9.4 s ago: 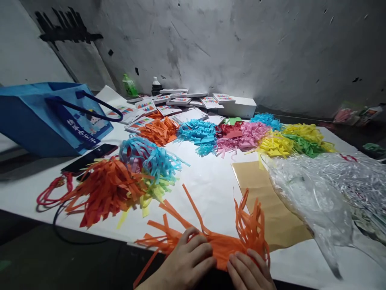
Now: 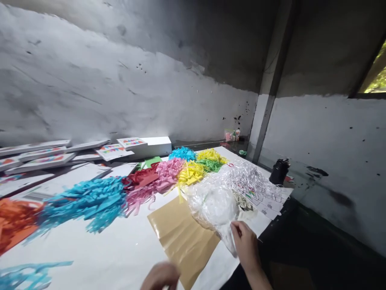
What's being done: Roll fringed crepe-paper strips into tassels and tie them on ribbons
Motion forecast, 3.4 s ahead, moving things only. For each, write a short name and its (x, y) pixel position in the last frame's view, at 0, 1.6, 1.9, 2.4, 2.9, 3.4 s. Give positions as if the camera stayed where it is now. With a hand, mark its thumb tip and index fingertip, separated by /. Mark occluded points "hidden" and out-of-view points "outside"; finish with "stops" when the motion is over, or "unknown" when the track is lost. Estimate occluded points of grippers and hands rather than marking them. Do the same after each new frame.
long white ribbon: (232, 224) (132, 253) (105, 241) (54, 267) (120, 288) outside
right hand: (230, 227)/(227, 231) (144, 253)/(146, 249) (205, 207)/(210, 206) (216, 202)/(219, 214) (207, 215)/(209, 222) (129, 226)/(141, 214)

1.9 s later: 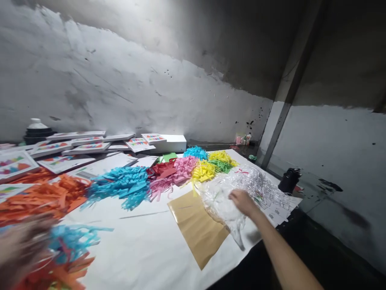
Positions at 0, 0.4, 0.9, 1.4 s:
long white ribbon: (145, 214) (115, 225) (159, 249) (142, 252)
right hand: (220, 200)/(224, 201) (230, 198)/(232, 208) (222, 207)/(223, 214) (164, 205)/(169, 199)

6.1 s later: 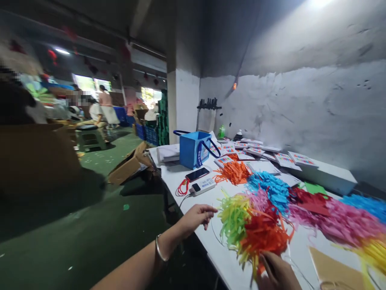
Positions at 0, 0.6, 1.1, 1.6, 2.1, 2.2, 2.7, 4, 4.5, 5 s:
long white ribbon: (294, 264) outside outside outside outside outside outside outside (328, 277) (328, 277)
bunch of multicoloured paper tassels: (253, 226) (253, 226) (253, 226) (253, 226) (253, 226) (253, 226) (253, 226) (253, 226) (253, 225) (258, 235)
left hand: (217, 212)/(216, 212) outside outside outside outside outside outside outside (256, 225)/(256, 223) (243, 218)/(246, 217)
right hand: (262, 254)/(258, 261) outside outside outside outside outside outside unknown

